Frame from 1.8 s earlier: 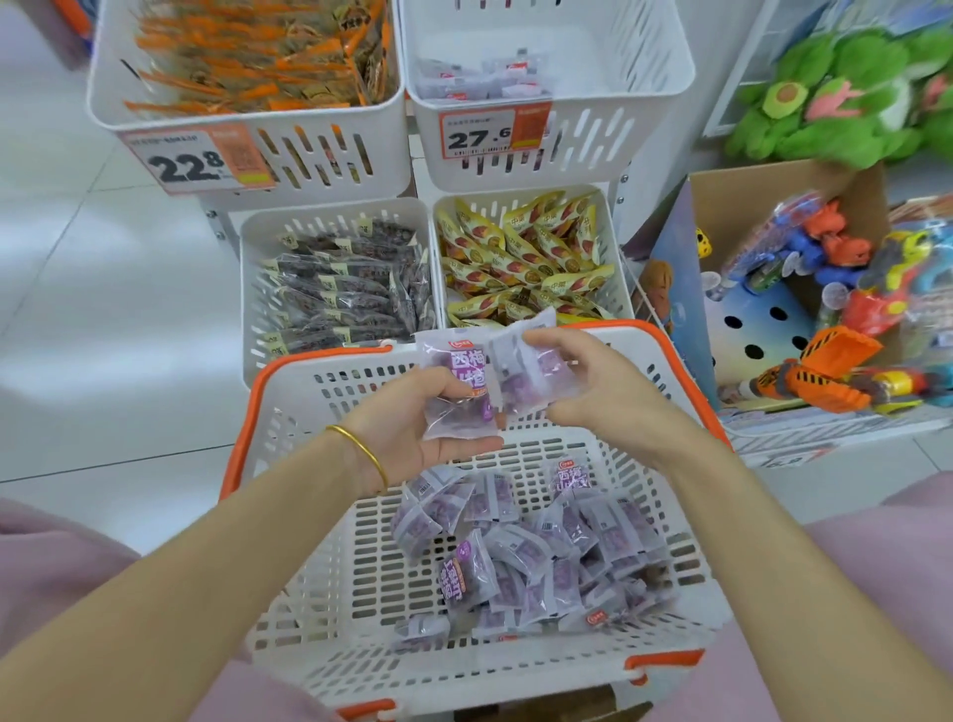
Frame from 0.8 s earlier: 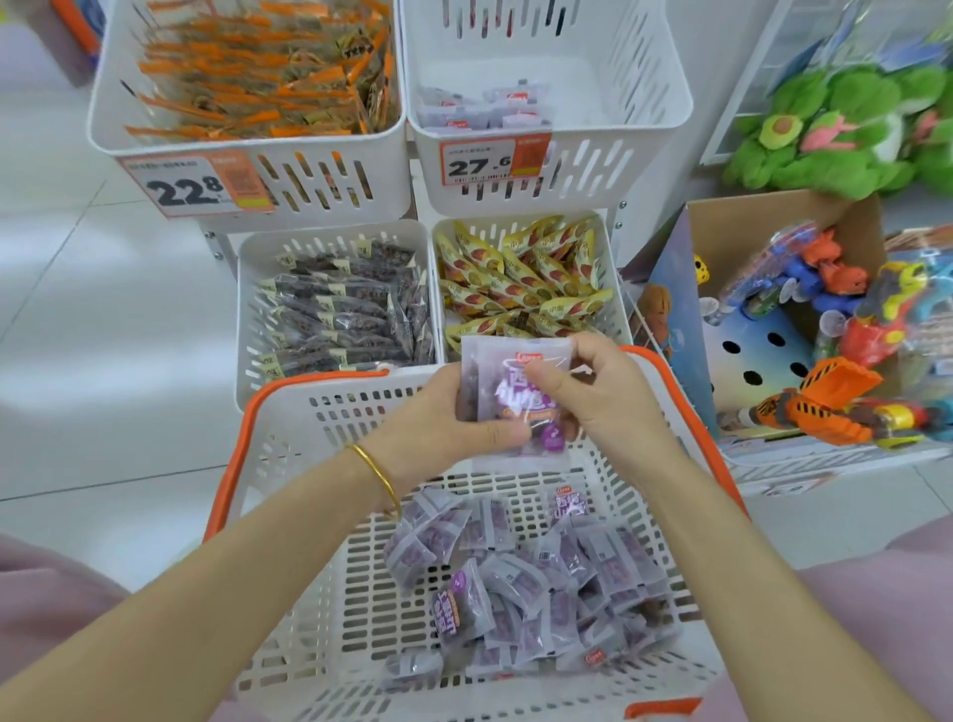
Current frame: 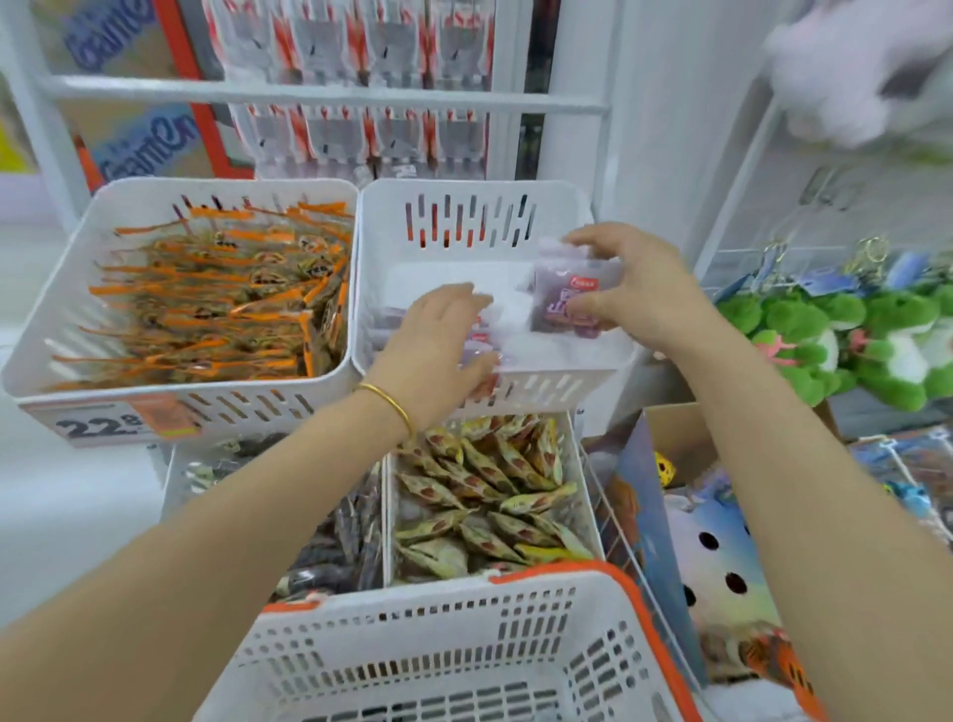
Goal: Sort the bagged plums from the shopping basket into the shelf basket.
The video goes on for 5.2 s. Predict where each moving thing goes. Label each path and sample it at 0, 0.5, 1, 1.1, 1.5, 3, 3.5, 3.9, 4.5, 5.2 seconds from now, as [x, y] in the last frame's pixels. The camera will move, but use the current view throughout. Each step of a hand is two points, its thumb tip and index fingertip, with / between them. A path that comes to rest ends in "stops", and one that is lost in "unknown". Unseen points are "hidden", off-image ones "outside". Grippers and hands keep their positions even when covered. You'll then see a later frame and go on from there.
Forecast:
purple plum packet: [573, 296] [553, 360] hidden hidden hidden hidden hidden hidden hidden hidden
purple plum packet: hidden hidden hidden hidden hidden [397, 710] [391, 700] outside [467, 584] hidden
purple plum packet: hidden hidden hidden hidden hidden outside [523, 717] outside [515, 591] [532, 325]
left hand: [494, 346]/[488, 285] [505, 375]/[499, 355] [490, 502]/[483, 465] [479, 630]/[474, 589] outside outside/[401, 677] [387, 698]/[372, 667] [416, 674]/[404, 698] [509, 643]/[502, 542] [492, 337]/[488, 325]
right hand: [569, 306]/[560, 240] [545, 345]/[536, 349] [597, 341]/[557, 319] [578, 488]/[539, 454] outside [535, 691]/[480, 703] [520, 707]/[522, 700] outside/[461, 711] [504, 624]/[497, 523] [542, 331]/[529, 304]

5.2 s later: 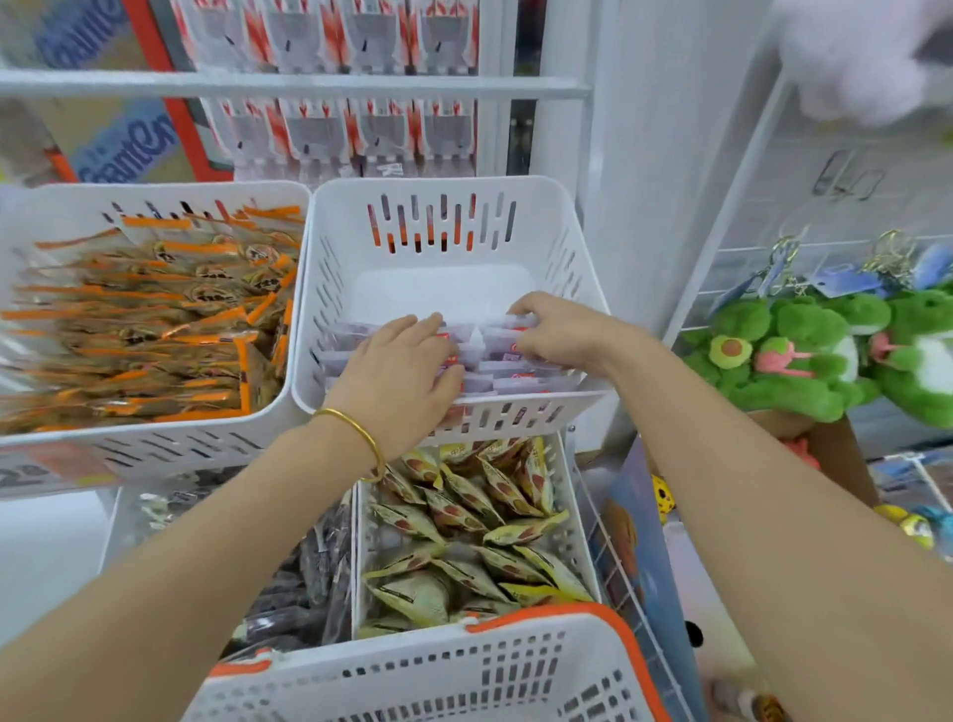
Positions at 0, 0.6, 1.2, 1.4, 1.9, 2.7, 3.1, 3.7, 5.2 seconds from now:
purple plum packet: [511, 339] [491, 417] stops
purple plum packet: outside outside outside outside outside outside outside [359, 286] hidden
purple plum packet: outside outside outside outside outside outside [309, 678] [354, 260] hidden
left hand: [460, 359]/[459, 342] [434, 668]/[446, 616] outside outside outside outside outside/[378, 644] [332, 386]/[311, 328] outside
right hand: [522, 346]/[508, 315] [552, 552]/[513, 507] outside outside outside outside outside/[383, 582] [372, 295]/[377, 247] outside

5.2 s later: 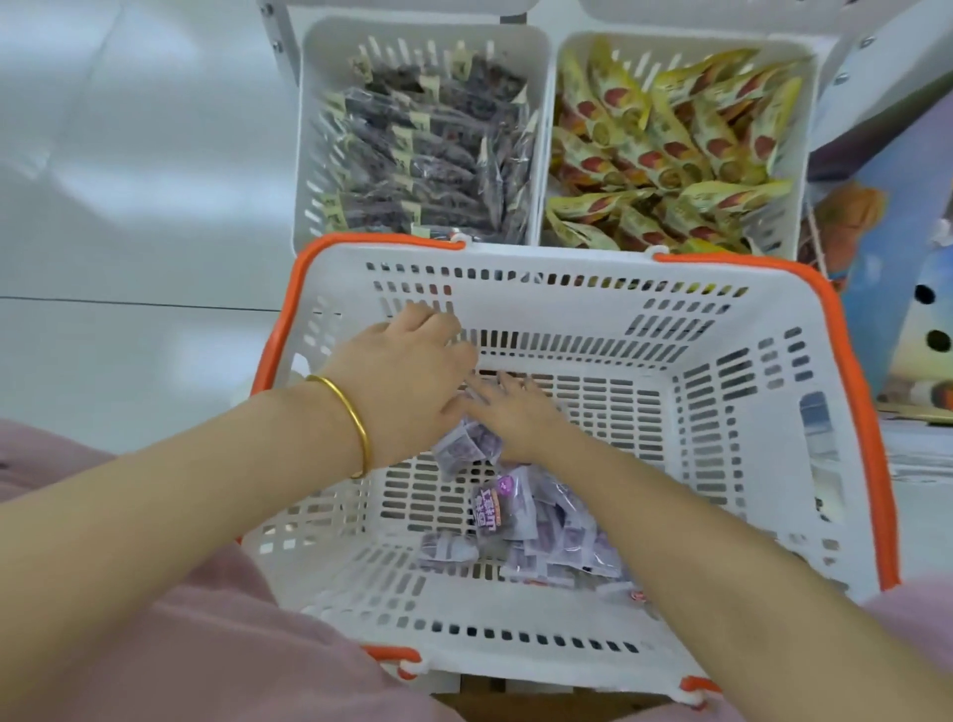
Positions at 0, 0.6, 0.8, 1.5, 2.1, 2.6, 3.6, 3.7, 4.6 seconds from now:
purple plum packet: hidden [576, 367] [583, 331] [586, 203] [595, 215] [605, 194] [565, 113] [569, 118] [567, 77]
purple plum packet: [479, 393] [639, 325] [649, 302] [705, 243] [704, 266] [692, 244] [633, 175] [634, 179] [644, 133]
left hand: [477, 382]/[479, 337] [642, 343]/[622, 284] [635, 329]/[660, 273] [591, 190]/[585, 199] [606, 172]/[612, 187] [622, 162]/[654, 141] [673, 235]/[620, 142] [657, 241]/[625, 139] [679, 212]/[631, 91]
right hand: [502, 452]/[460, 391] [629, 351]/[610, 305] [653, 299]/[678, 209] [739, 220]/[704, 188] [725, 244]/[702, 204] [725, 214]/[711, 180] [655, 223]/[658, 223] [644, 224]/[656, 224] [675, 205]/[711, 78]

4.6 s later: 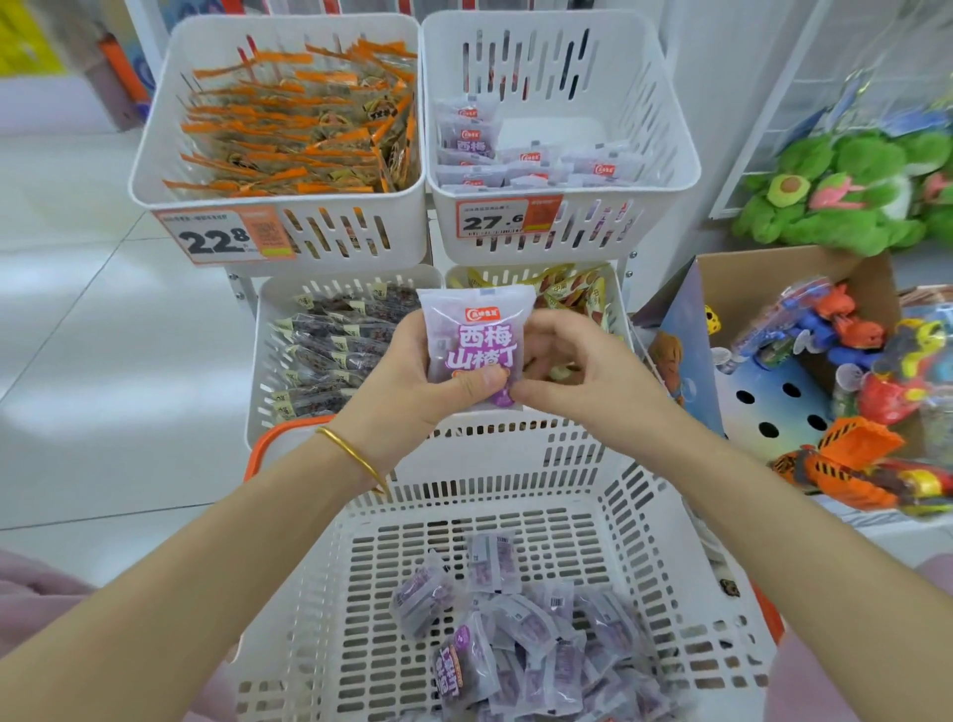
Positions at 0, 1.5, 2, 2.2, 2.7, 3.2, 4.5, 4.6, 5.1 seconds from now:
purple plum packet: hidden hidden [484, 564] [481, 555] [495, 552] [464, 492] [482, 399] [480, 357] [529, 14]
purple plum packet: hidden hidden hidden hidden [541, 576] [583, 483] [515, 432] [516, 397] [547, 61]
left hand: [506, 385]/[472, 318] [485, 485]/[472, 453] [440, 586]/[443, 541] [441, 582]/[445, 541] [453, 553]/[462, 502] [476, 486]/[460, 475] [543, 463]/[507, 407] [526, 418]/[499, 368] [513, 134]/[476, 67]
right hand: [502, 382]/[504, 315] [526, 428]/[500, 390] [494, 652]/[471, 564] [515, 623]/[459, 557] [510, 571]/[480, 538] [563, 456]/[556, 450] [471, 382]/[475, 362] [493, 321]/[487, 288] [541, 82]/[550, 3]

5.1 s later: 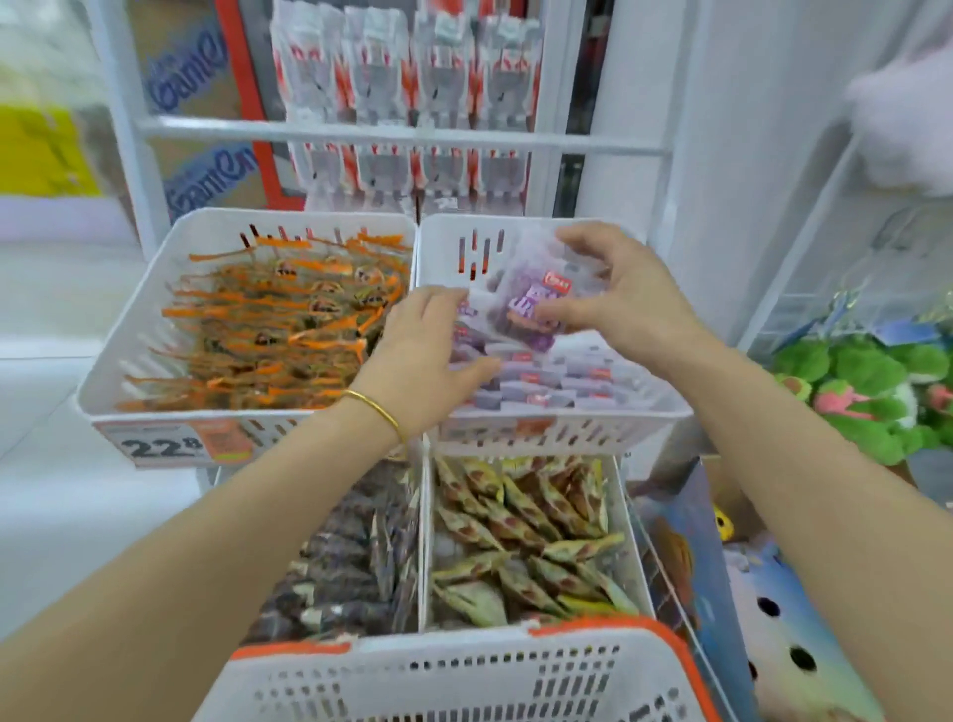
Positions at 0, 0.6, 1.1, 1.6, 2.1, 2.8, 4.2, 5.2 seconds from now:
purple plum packet: [539, 296] [462, 279] stops
purple plum packet: outside outside outside outside outside outside outside [516, 691]
purple plum packet: hidden hidden hidden hidden hidden hidden [426, 696] [469, 616]
left hand: [502, 358]/[467, 286] [466, 336]/[460, 309] [464, 336]/[456, 315] outside outside outside outside/[425, 676] [523, 698]/[490, 598]
right hand: [533, 311]/[542, 242] [463, 272]/[465, 248] [479, 243]/[482, 249] outside outside outside outside/[562, 690] [509, 692]/[490, 531]

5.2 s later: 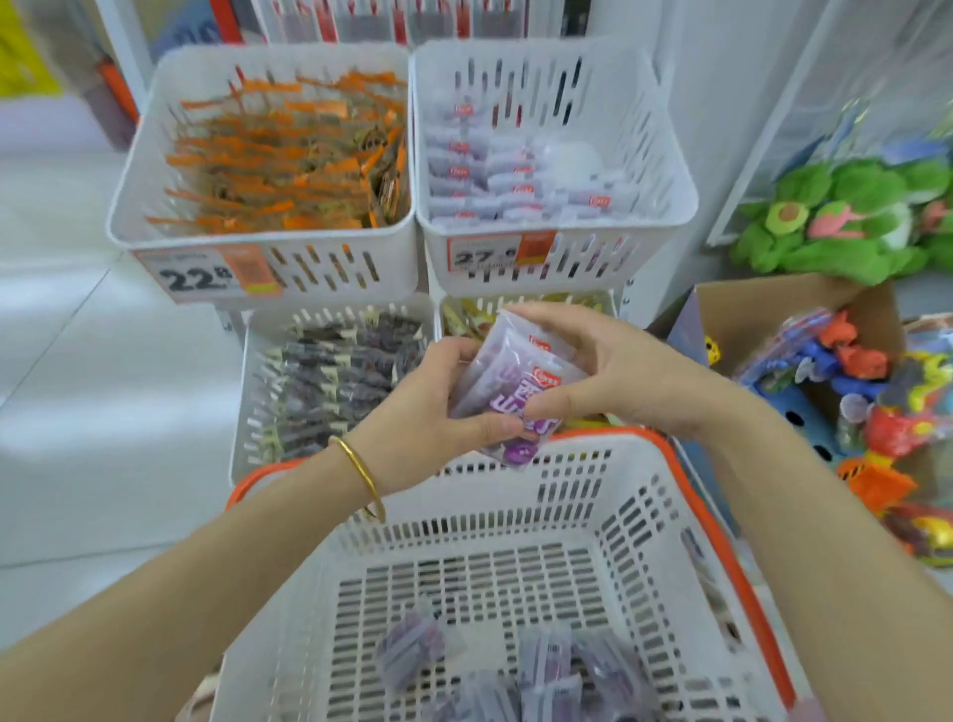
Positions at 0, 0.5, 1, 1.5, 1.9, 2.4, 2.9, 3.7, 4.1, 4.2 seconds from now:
purple plum packet: [524, 395] [559, 58] [515, 115] hidden hidden hidden hidden hidden hidden hidden
purple plum packet: [484, 369] [549, 39] [504, 116] hidden hidden hidden hidden hidden hidden hidden
pair of purple plum packets: hidden hidden hidden hidden [405, 653] [399, 657] outside [468, 562] [457, 491] [458, 483]
left hand: [531, 420]/[501, 364] [510, 167]/[487, 122] [492, 166]/[480, 135] [403, 561]/[405, 511] [351, 655]/[361, 589] [335, 669]/[346, 615] [358, 665]/[364, 608] [476, 574]/[479, 542] [453, 512]/[451, 462] [453, 481]/[451, 453]
right hand: [519, 407]/[499, 307] [576, 78]/[561, 37] [528, 123]/[506, 111] [484, 465]/[457, 437] [436, 650]/[413, 622] [408, 659]/[393, 622] outside [470, 539]/[476, 526] [470, 496]/[490, 448] [477, 499]/[476, 486]

